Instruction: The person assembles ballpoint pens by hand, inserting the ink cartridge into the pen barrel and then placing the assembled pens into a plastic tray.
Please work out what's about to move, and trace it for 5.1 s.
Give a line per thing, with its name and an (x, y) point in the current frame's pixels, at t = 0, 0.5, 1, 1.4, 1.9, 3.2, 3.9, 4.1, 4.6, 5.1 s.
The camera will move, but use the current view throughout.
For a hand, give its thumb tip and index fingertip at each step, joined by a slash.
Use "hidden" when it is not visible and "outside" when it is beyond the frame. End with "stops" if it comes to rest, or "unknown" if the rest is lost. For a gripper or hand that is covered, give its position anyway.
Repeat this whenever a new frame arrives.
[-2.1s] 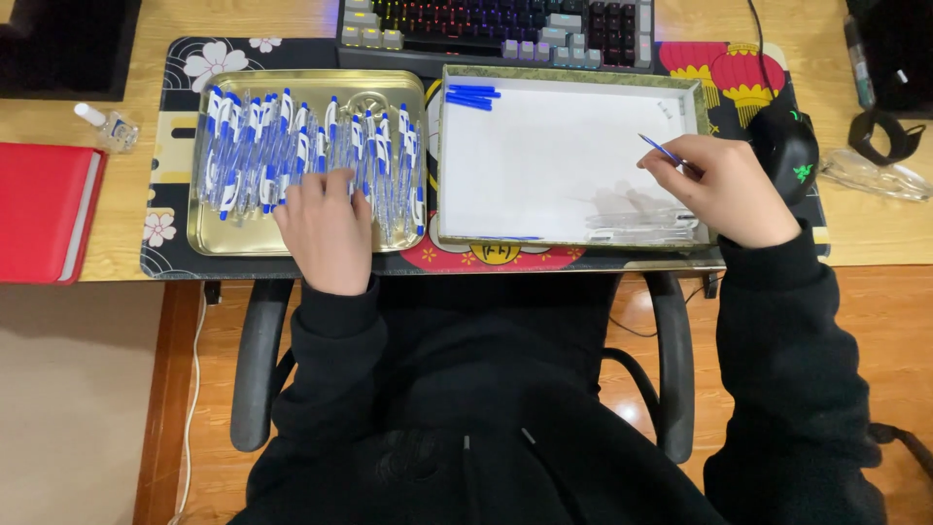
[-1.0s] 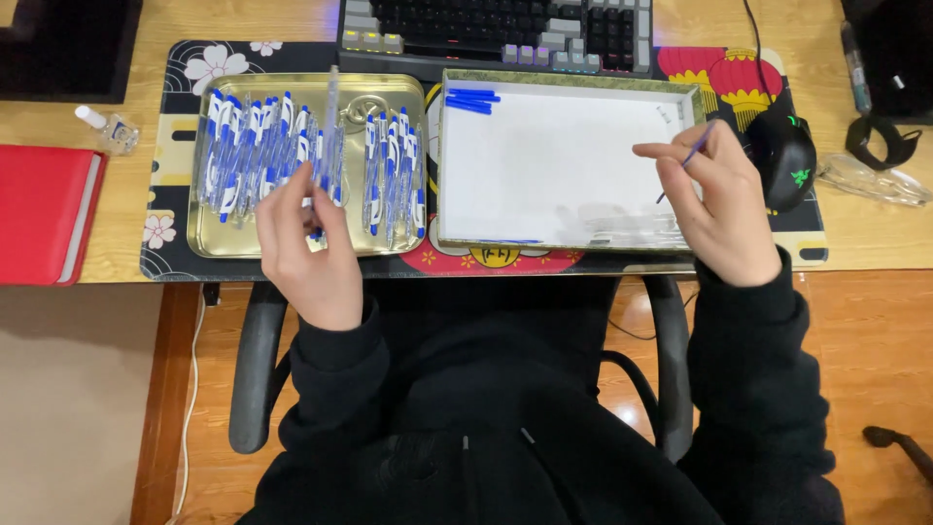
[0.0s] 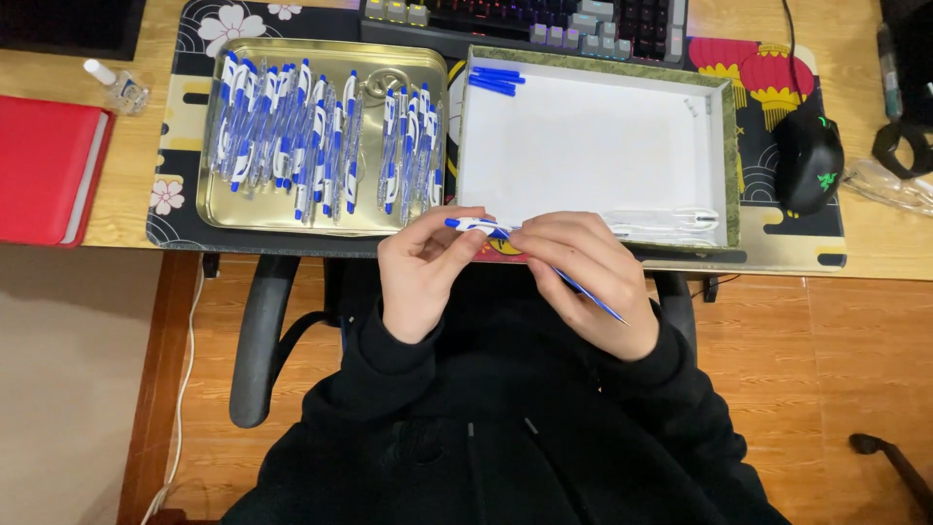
thin blue ink refill: (586, 293) (570, 273) (623, 276) (549, 320) (666, 231) hidden hidden hidden (527, 177) (617, 206)
clear pen barrel with white clip: (496, 230) (498, 235) (500, 233) (510, 287) (525, 271) (521, 273) (527, 274) (527, 274) (508, 258) (554, 194)
blue pen plunger: (453, 223) (450, 235) (432, 230) (510, 284) (579, 219) (480, 83) (483, 84) (482, 86) (493, 91) (493, 91)
left hand: (483, 231)/(480, 211) (481, 234)/(472, 218) (474, 231)/(469, 216) (528, 283)/(511, 262) (531, 278)/(533, 265) (526, 284)/(525, 268) (531, 285)/(529, 271) (532, 286)/(531, 270) (481, 238)/(485, 208) (499, 234)/(503, 217)
right hand: (529, 255)/(511, 245) (517, 247)/(511, 238) (573, 234)/(538, 224) (506, 284)/(496, 276) (582, 207)/(578, 208) (489, 89)/(491, 80) (492, 91)/(497, 87) (492, 90)/(495, 82) (514, 174)/(499, 166) (556, 205)/(542, 189)

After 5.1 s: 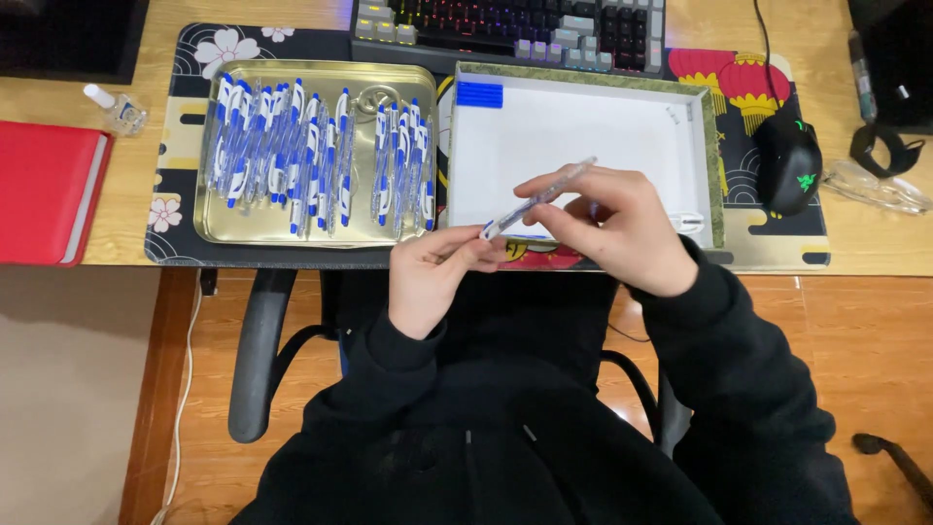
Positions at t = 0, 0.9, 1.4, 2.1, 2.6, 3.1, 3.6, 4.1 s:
thin blue ink refill: (595, 209) (625, 166) (721, 90) (704, 94) (701, 98) (678, 135) (723, 119) (598, 168)
clear pen barrel with white clip: (536, 200) (608, 153) (714, 75) (712, 87) (708, 86) (631, 120) (705, 133) (613, 188)
thin blue ink refill: hidden (515, 190) (526, 202) (514, 225) (520, 232) stops
left hand: (485, 240)/(489, 223) (479, 244)/(483, 230) (472, 218)/(473, 208) (504, 239)/(501, 218) (499, 244)/(502, 226) (500, 243)/(503, 224) (501, 238)/(507, 215) (487, 239)/(496, 213)
right hand: (537, 210)/(523, 194) (560, 178)/(556, 177) (680, 113)/(689, 133) (680, 125)/(731, 107) (686, 129)/(723, 106) (655, 158)/(647, 111) (702, 147)/(701, 125) (612, 196)/(607, 182)

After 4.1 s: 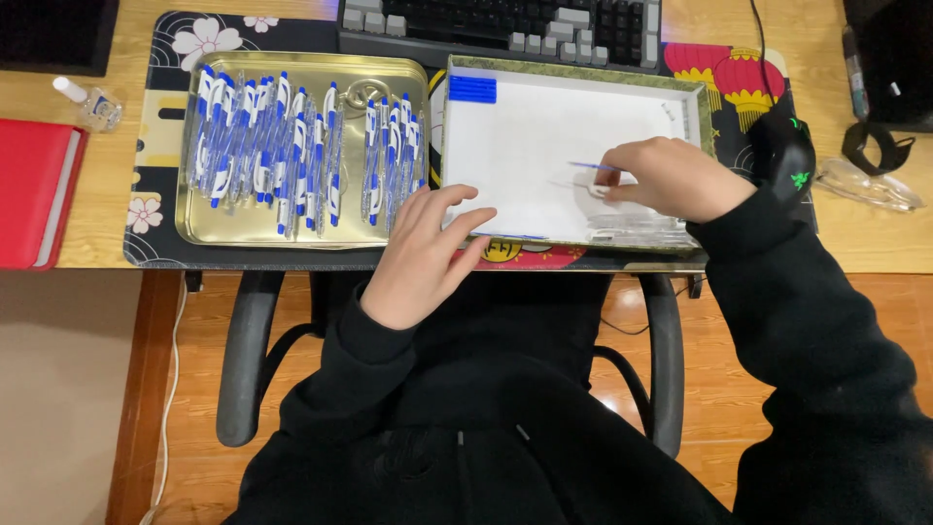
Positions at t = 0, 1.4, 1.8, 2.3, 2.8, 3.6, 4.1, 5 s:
thin blue ink refill: (595, 166) (654, 165) (638, 179) (631, 203) (652, 240) (624, 290) (603, 326) (620, 276)
clear pen barrel with white clip: (609, 187) (642, 210) stops
clear pen barrel with white clip: hidden hidden hidden (368, 157) (553, 270) (533, 279) (526, 266) (527, 273)
blue pen plunger: hidden hidden hidden (415, 111) (455, 170) (511, 250) (502, 247) (535, 272)
left hand: (482, 240)/(492, 214) (369, 185)/(365, 179) (361, 189)/(353, 188) (344, 188)/(347, 180) (514, 283)/(525, 266) (523, 270)/(522, 249) (514, 261)/(512, 239) (539, 284)/(537, 259)
right hand: (609, 195)/(604, 180) (643, 194)/(641, 176) (629, 203)/(627, 184) (614, 203)/(598, 195) (616, 248)/(602, 243) (612, 268)/(572, 256) (557, 284)/(540, 273) (613, 261)/(568, 258)

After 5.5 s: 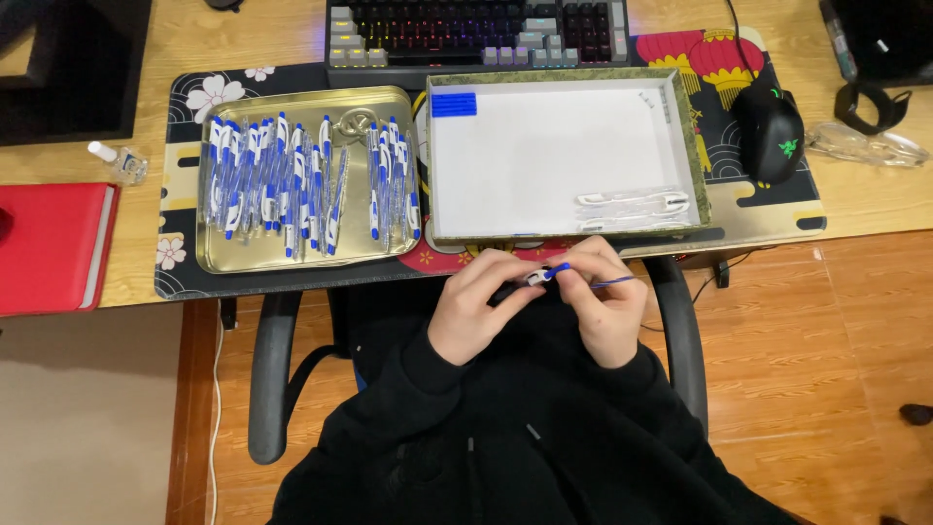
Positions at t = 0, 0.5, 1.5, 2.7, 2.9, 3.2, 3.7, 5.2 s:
thin blue ink refill: (609, 281) (657, 209) (445, 73) (460, 154) (510, 230) (590, 244) (635, 185) (614, 150)
clear pen barrel with white clip: (535, 277) (547, 279) (535, 274) (514, 274) (494, 280) (525, 242) (579, 188) (597, 149)
blue pen plunger: (558, 270) (592, 203) (449, 112) stops
thin blue ink refill: hidden hidden hidden hidden hidden hidden (516, 256) (522, 205)
left hand: (538, 286)/(538, 263) (541, 291)/(550, 274) (528, 287)/(537, 268) (515, 282)/(516, 272) (491, 274)/(489, 251) (478, 251)/(477, 233) (510, 273)/(516, 264) (485, 250)/(490, 239)
right hand: (550, 270)/(544, 259) (596, 204)/(602, 196) (454, 89)/(465, 81) (446, 166)/(444, 166) (479, 240)/(472, 239) (557, 253)/(538, 236) (572, 196)/(567, 193) (565, 166)/(565, 156)

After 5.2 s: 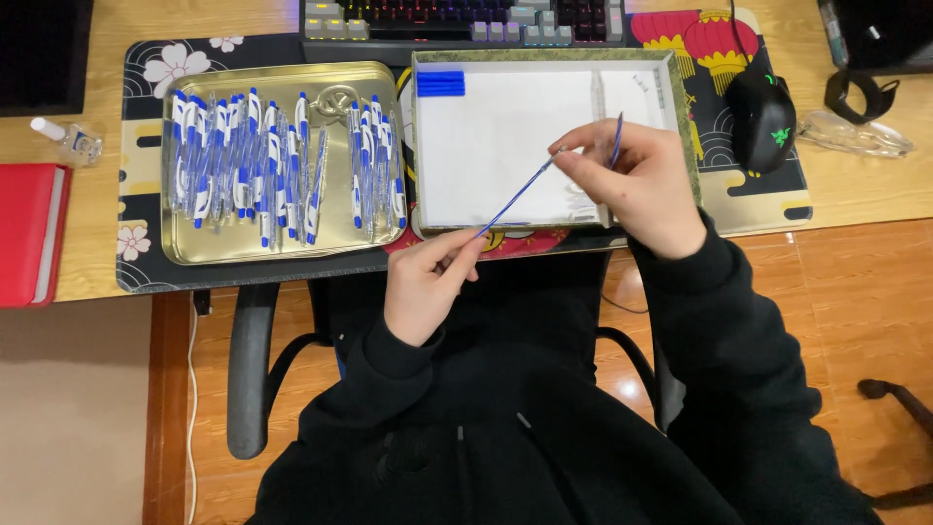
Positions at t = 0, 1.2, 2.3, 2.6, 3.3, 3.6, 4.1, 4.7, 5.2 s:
thin blue ink refill: (617, 140) (645, 48) (652, 88) (647, 122) (634, 136) (631, 153) (634, 154) (651, 137) (619, 183)
clear pen barrel with white clip: (599, 139) (643, 36) (635, 79) (651, 141) (614, 145) (615, 160) (614, 167) (625, 171) (625, 171)
thin blue ink refill: (518, 195) (476, 198) (496, 207) (502, 219) (506, 217) (489, 219) stops
left hand: (478, 242)/(483, 231) (432, 211)/(437, 198) (504, 222)/(487, 202) (495, 223)/(480, 217) (495, 222)/(475, 223) (483, 220)/(475, 202) (404, 196)/(412, 185) (387, 189)/(386, 177) (378, 191)/(371, 181)
right hand: (564, 156)/(564, 145) (654, 67)/(679, 73) (649, 109)/(641, 71) (638, 160)/(639, 153) (638, 151)/(644, 146) (635, 161)/(636, 151) (642, 161)/(644, 157) (643, 147)/(636, 140) (614, 188)/(597, 177)

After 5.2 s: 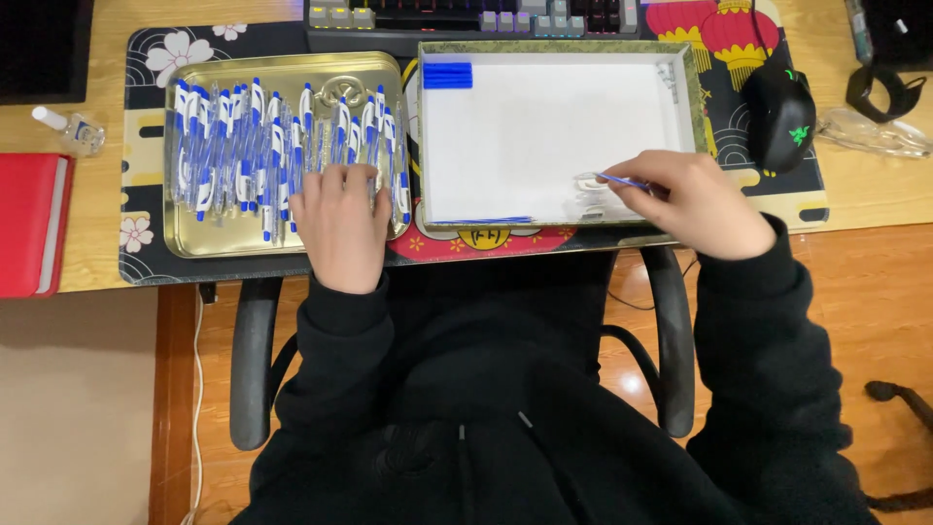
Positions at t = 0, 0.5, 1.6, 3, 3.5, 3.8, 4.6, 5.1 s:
thin blue ink refill: (627, 182) (593, 246) (647, 252) (583, 315) (572, 305) (584, 267) (582, 266) (652, 258)
clear pen barrel with white clip: hidden hidden (587, 240) (493, 251) (499, 248) (499, 274) (519, 274) (538, 275)
blue pen plunger: hidden hidden (666, 212) (457, 230) (465, 232) (485, 279) (537, 268) (579, 247)
left hand: (380, 187)/(373, 177) (374, 188)/(362, 179) (514, 271)/(520, 259) (480, 242)/(472, 227) (488, 248)/(475, 227) (523, 278)/(515, 253) (537, 282)/(531, 259) (539, 284)/(543, 264)
right hand: (622, 188)/(604, 176) (572, 248)/(552, 239) (596, 239)/(588, 226) (534, 278)/(512, 261) (531, 269)/(509, 255) (545, 262)/(526, 263) (529, 270)/(530, 255) (594, 236)/(589, 231)

